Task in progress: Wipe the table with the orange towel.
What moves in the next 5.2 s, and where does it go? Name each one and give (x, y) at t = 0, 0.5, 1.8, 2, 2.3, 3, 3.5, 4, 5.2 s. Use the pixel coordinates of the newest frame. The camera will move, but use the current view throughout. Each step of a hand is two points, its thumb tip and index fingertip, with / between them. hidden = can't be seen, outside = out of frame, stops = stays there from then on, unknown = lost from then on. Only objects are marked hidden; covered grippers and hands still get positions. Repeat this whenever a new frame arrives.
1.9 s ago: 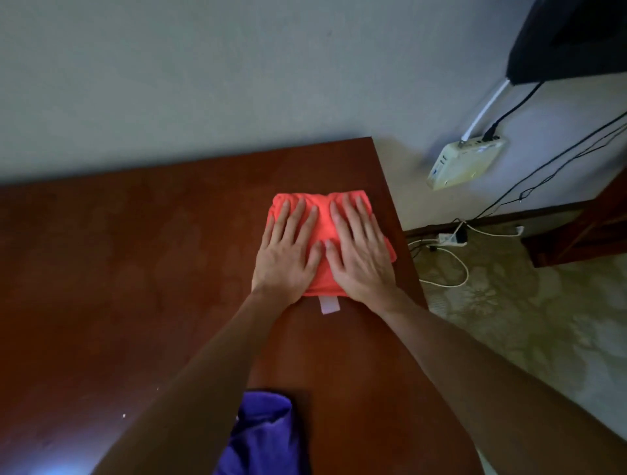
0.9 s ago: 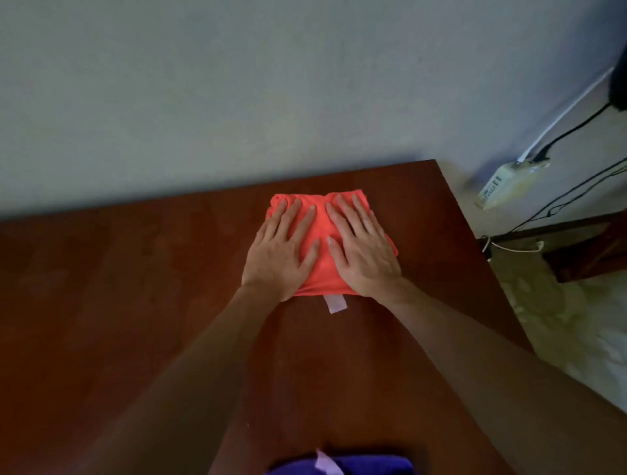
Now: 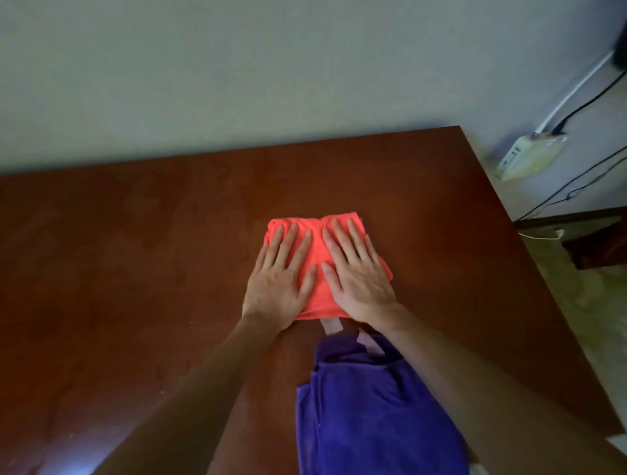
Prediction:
orange towel: (320, 265) (298, 258) (227, 360) (214, 441) (206, 467) (176, 227) (176, 195) (103, 412) (89, 202)
left hand: (311, 267)/(303, 234) (290, 259)/(280, 226) (215, 364)/(212, 319) (201, 446)/(196, 392) (192, 471)/(185, 413) (163, 228)/(161, 200) (160, 196)/(164, 172) (87, 415)/(87, 365) (73, 201)/(79, 176)
right hand: (325, 263)/(329, 231) (303, 254)/(303, 222) (235, 358)/(242, 314) (222, 438)/(230, 384) (215, 457)/(225, 399) (178, 222)/(186, 194) (175, 191)/(189, 168) (114, 405)/(122, 355) (89, 194)/(101, 171)

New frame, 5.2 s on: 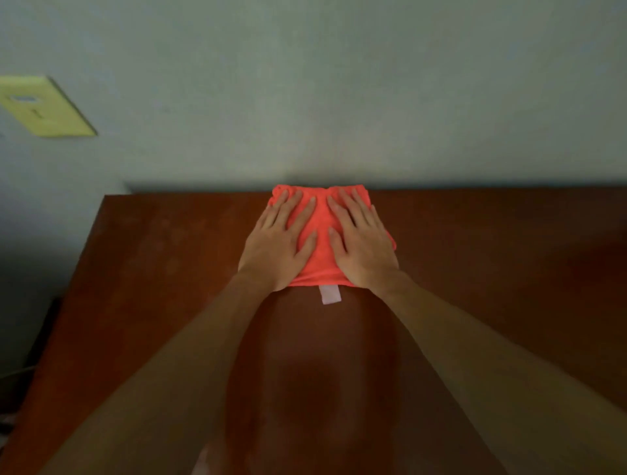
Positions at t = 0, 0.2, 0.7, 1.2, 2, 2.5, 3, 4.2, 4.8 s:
orange towel: (322, 235) (322, 221) (294, 360) outside (223, 329) (227, 225) (168, 363) (118, 348) (153, 229)
left hand: (312, 234)/(308, 203) (310, 220)/(306, 191) (279, 368)/(277, 316) outside (205, 328)/(208, 281) (211, 222)/(214, 191) (147, 368)/(152, 313) (92, 355)/(94, 303) (132, 230)/(136, 198)
right hand: (333, 228)/(334, 200) (332, 216)/(334, 190) (312, 365)/(313, 315) outside (234, 325)/(243, 281) (234, 220)/(244, 192) (178, 366)/(194, 315) (127, 342)/(137, 294) (152, 229)/(170, 196)

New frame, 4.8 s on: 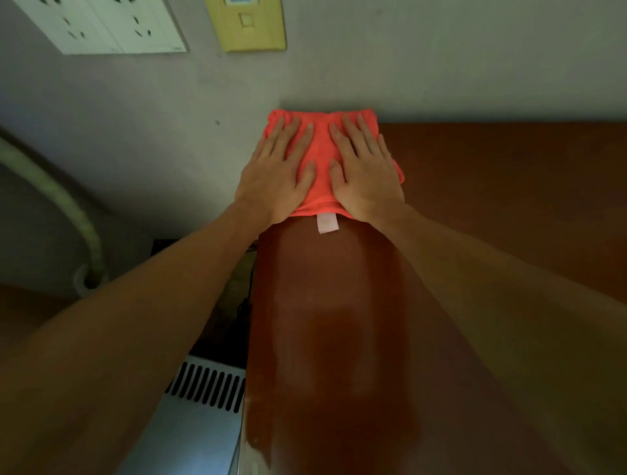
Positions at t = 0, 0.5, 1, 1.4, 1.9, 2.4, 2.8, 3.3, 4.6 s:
orange towel: (324, 164) (331, 382) outside outside outside outside outside (329, 374) (462, 427)
left hand: (310, 164)/(303, 131) (315, 388)/(305, 327) outside outside/(292, 470) outside outside/(303, 420) outside (309, 373)/(304, 316) (450, 432)/(435, 366)
right hand: (336, 161)/(338, 128) (349, 384)/(350, 325) outside outside outside outside/(355, 418) outside (346, 368)/(353, 314) (483, 438)/(487, 375)

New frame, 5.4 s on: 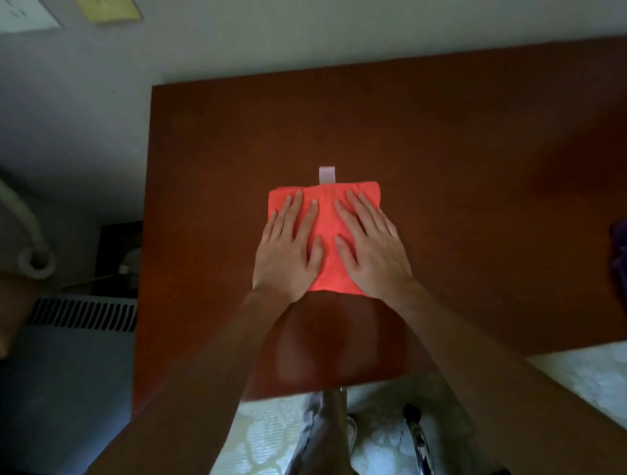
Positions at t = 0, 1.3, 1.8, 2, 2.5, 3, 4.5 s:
orange towel: (328, 237) (412, 267) (442, 303) (432, 239) (413, 94) (427, 112) (538, 98)
left hand: (315, 237)/(310, 204) (399, 266)/(390, 229) (430, 301)/(420, 261) (421, 238)/(413, 203) (406, 91)/(397, 68) (423, 108)/(412, 85) (535, 97)/(520, 74)
right hand: (339, 234)/(342, 200) (423, 266)/(424, 229) (453, 299)/(452, 260) (446, 236)/(445, 202) (425, 89)/(426, 67) (440, 112)/(440, 90) (553, 95)/(545, 71)

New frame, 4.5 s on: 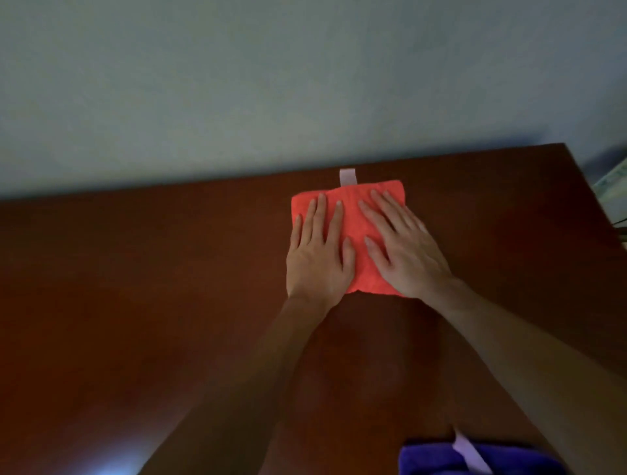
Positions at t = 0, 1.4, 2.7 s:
orange towel: (354, 237) (496, 311) (622, 384)
left hand: (344, 240)/(334, 206) (490, 314)/(473, 271) (621, 393)/(593, 338)
right hand: (367, 236)/(367, 202) (515, 311)/(510, 268) outside

